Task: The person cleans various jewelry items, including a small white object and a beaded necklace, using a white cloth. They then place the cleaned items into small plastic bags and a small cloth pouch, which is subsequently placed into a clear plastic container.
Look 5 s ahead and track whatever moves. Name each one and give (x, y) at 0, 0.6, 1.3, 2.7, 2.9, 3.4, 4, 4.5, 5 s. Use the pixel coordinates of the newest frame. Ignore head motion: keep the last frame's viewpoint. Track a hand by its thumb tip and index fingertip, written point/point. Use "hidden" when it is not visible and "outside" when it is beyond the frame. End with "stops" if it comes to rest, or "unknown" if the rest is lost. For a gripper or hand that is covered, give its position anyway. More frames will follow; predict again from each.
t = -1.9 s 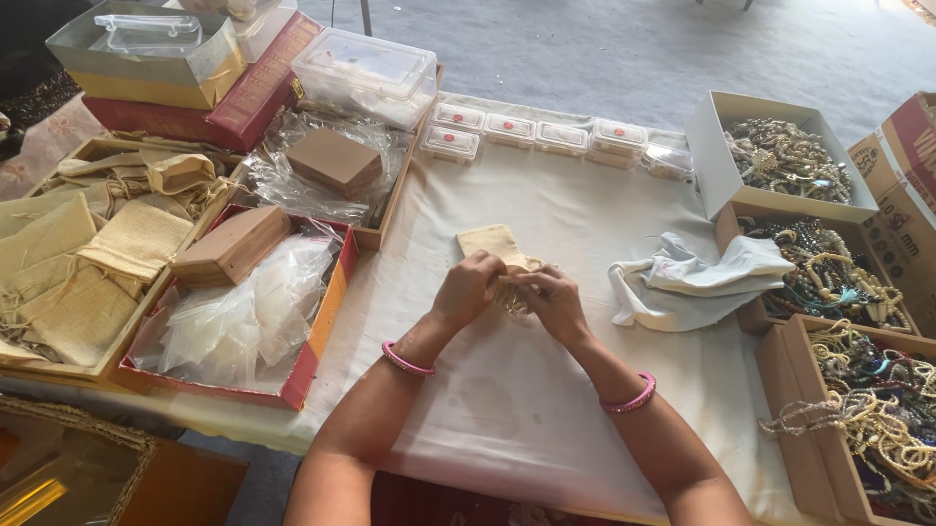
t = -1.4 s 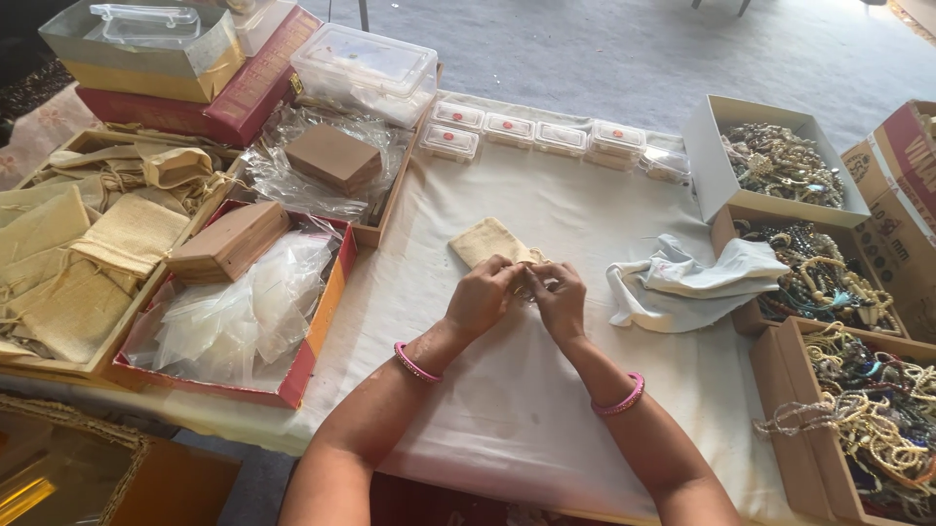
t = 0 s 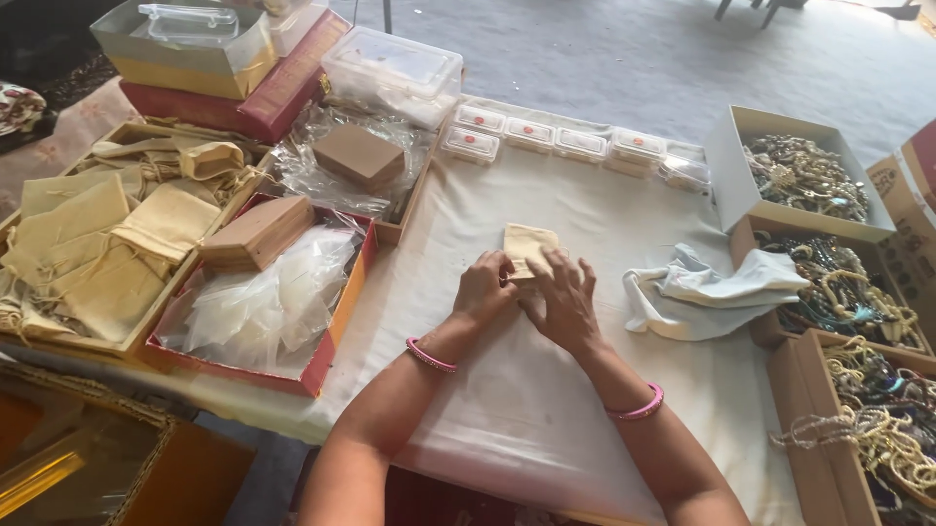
beige cloth drawstring pouch: (529, 250) (525, 247) (521, 245) (493, 236) (477, 234) (568, 276) (539, 292) (536, 294) (532, 300)
beige cloth drawstring pouch: hidden hidden hidden (481, 297) (511, 288) (442, 36) (162, 200) stops
left hand: (512, 281)/(509, 270) (512, 273)/(507, 267) (513, 282)/(508, 262) (474, 222)/(464, 214) (462, 213)/(452, 210) (528, 270)/(530, 236) (542, 321)/(546, 305) (513, 287)/(511, 275) (502, 323)/(500, 318)
right hand: (522, 301)/(535, 259) (528, 275)/(526, 261) (523, 276)/(527, 260) (506, 290)/(532, 251) (532, 271)/(536, 254) (422, 76)/(428, 52) (634, 135)/(714, 135) (527, 325)/(540, 267) (557, 334)/(567, 309)

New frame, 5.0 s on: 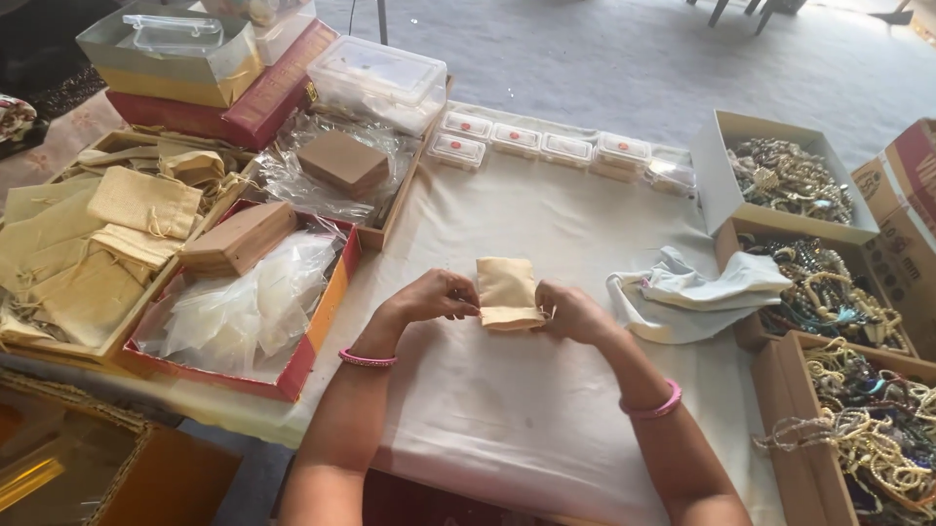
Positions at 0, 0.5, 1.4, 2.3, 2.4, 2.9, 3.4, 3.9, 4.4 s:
left hand: (477, 313)/(476, 309) (495, 305)/(497, 296) (501, 315)/(500, 312) (506, 324)/(509, 304) (505, 324)/(509, 307) (502, 315)/(507, 305) (506, 293)/(507, 288) (505, 296)/(494, 285) (515, 300)/(512, 290)
right hand: (532, 325)/(542, 301) (540, 299)/(526, 303) (530, 322)/(518, 309) (529, 321)/(522, 311) (534, 326)/(517, 313) (529, 317)/(526, 306) (528, 309)/(529, 299) (525, 305)/(527, 287) (525, 307)/(533, 297)

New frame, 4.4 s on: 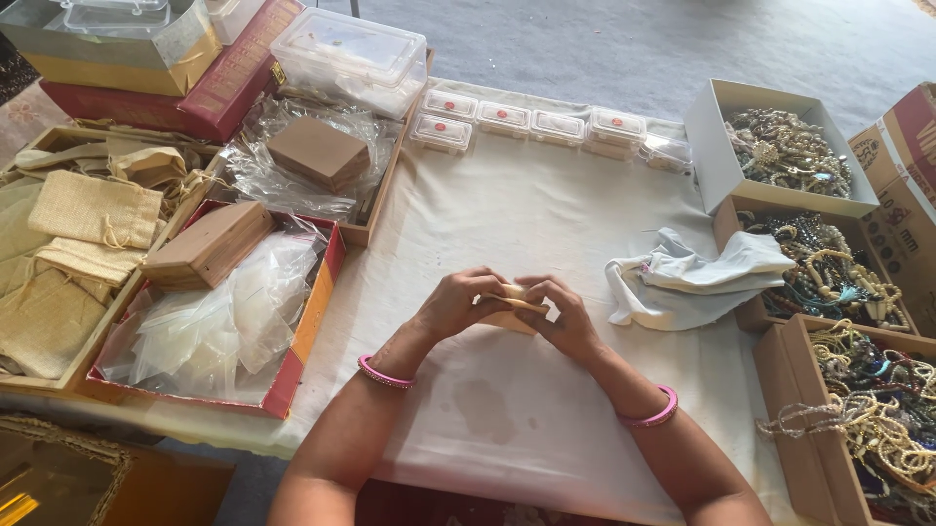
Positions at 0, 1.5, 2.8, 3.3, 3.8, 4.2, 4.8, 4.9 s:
beige cloth drawstring pouch: (512, 307) (547, 284) (518, 303) (524, 299) (546, 297) (615, 260) (626, 265) (625, 266)
small clear plastic container with red sticker: hidden hidden hidden hidden outside (531, 276) (580, 306) (577, 310)
left hand: (509, 305)/(506, 294) (540, 268)/(519, 256) outside outside (66, 517)/(36, 501) (517, 242)/(511, 241) (567, 340)/(576, 271) (570, 329)/(573, 270)
right hand: (520, 311)/(529, 301) (571, 270)/(558, 272) (529, 279)/(527, 278) (544, 290)/(539, 271) (569, 273)/(552, 283) (640, 261)/(619, 261) (655, 263)/(636, 263) (655, 266)/(636, 266)

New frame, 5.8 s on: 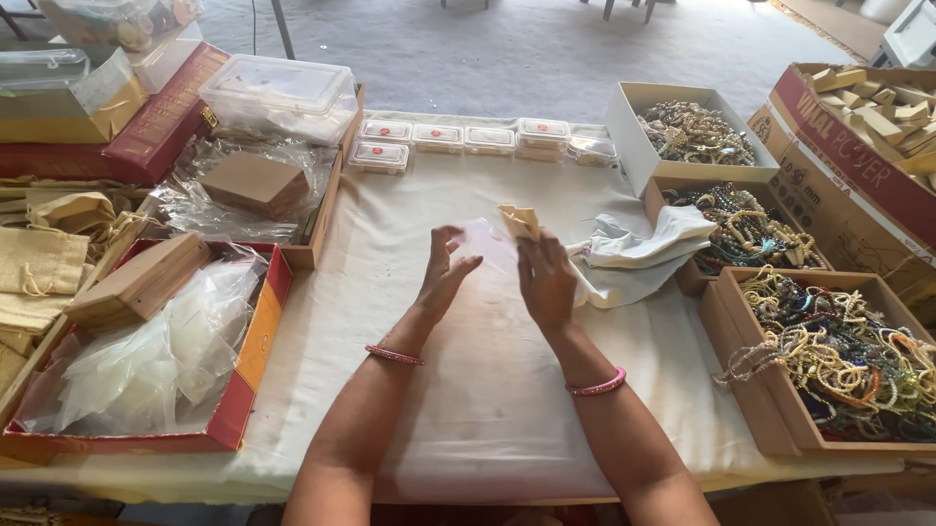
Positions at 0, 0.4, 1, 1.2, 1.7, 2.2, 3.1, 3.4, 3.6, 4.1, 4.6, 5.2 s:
beige cloth drawstring pouch: (521, 225) (527, 225) (557, 219) (538, 229) (491, 274) (501, 275) (501, 275) (505, 289) hidden hidden hidden hidden
small clear plastic container with red sticker: (490, 248) (500, 274) (509, 275) (495, 266) (497, 265) (503, 272) (503, 270) (508, 285) (502, 282) (501, 278) (503, 280) (499, 273)
left hand: (479, 255)/(463, 227) (487, 261)/(479, 251) (484, 313)/(497, 258) (483, 307)/(474, 227) (496, 289)/(474, 253) (499, 301)/(494, 290) (502, 308)/(496, 279) (511, 307)/(500, 271) (505, 316)/(490, 286) (498, 319)/(491, 285) (497, 311)/(491, 258) (493, 313)/(486, 254)
right hand: (520, 250)/(522, 238) (526, 248)/(527, 236) (534, 249)/(550, 232) (543, 251)/(544, 236) (511, 282)/(507, 276) (513, 297)/(514, 291) (514, 300)/(509, 280) (509, 301)/(520, 265) (513, 308)/(517, 283) (519, 306)/(517, 279) (504, 325)/(515, 256) (498, 322)/(508, 258)

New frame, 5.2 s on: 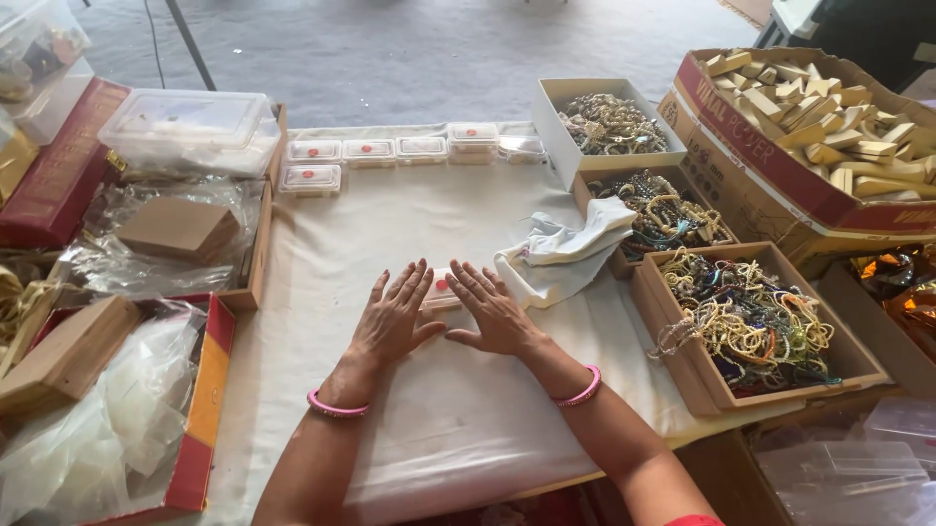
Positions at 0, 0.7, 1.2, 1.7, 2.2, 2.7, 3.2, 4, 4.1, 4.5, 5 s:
small clear plastic container with red sticker: (442, 288) (445, 285) (457, 280) (444, 203) (454, 203) (421, 162) (425, 131) stops
left hand: (444, 325)/(428, 268) (439, 317)/(425, 269) (461, 308)/(460, 241) (478, 313)/(475, 275) (446, 219)/(443, 194) (410, 190)/(412, 159) (416, 152)/(420, 127) (427, 182)/(436, 160) (433, 208)/(437, 185) (442, 263)/(431, 238) (449, 276)/(442, 254)
right hand: (449, 333)/(450, 270) (448, 328)/(443, 279) (456, 277)/(447, 253) (456, 220)/(447, 202) (457, 239)/(479, 177) (456, 242)/(481, 177) (462, 246)/(480, 185) (461, 245)/(468, 201) (459, 240)/(464, 214) (520, 261)/(520, 239) (752, 292)/(773, 259)

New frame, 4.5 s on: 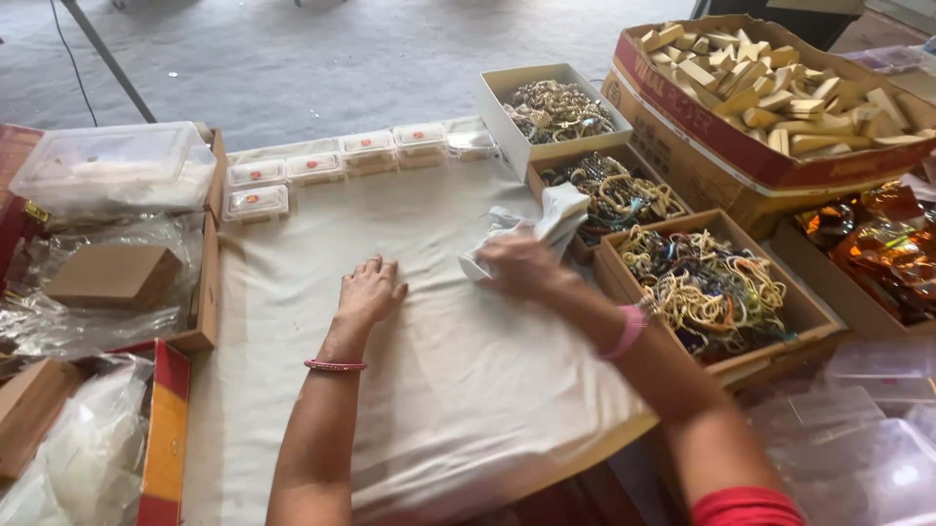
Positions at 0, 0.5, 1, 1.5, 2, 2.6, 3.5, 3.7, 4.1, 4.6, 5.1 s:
white beaded necklace: hidden hidden (724, 268) (717, 257) (710, 274) (596, 279) (407, 306) (406, 305) (412, 300) (567, 312) (465, 280)
blue beaded necklace: hidden hidden hidden hidden hidden hidden (722, 273) (722, 267) (728, 236) (553, 295) (447, 274)
left hand: (405, 287)/(393, 263) (413, 300)/(404, 278) (417, 300)/(408, 279) (420, 299)/(412, 279) (420, 302)/(411, 280) (586, 301)/(572, 256) (362, 277)/(365, 276) (366, 280)/(369, 278) (391, 270)/(388, 264) (566, 243)/(569, 248) (451, 222)/(449, 243)
right hand: (480, 279)/(478, 257) (706, 285)/(722, 251) (747, 270)/(742, 260) (732, 242)/(719, 232) (730, 259)/(722, 255) (602, 238)/(592, 227) (716, 241)/(723, 236) (740, 209)/(743, 208) (747, 183)/(749, 179) (569, 226)/(568, 216) (525, 271)/(513, 264)

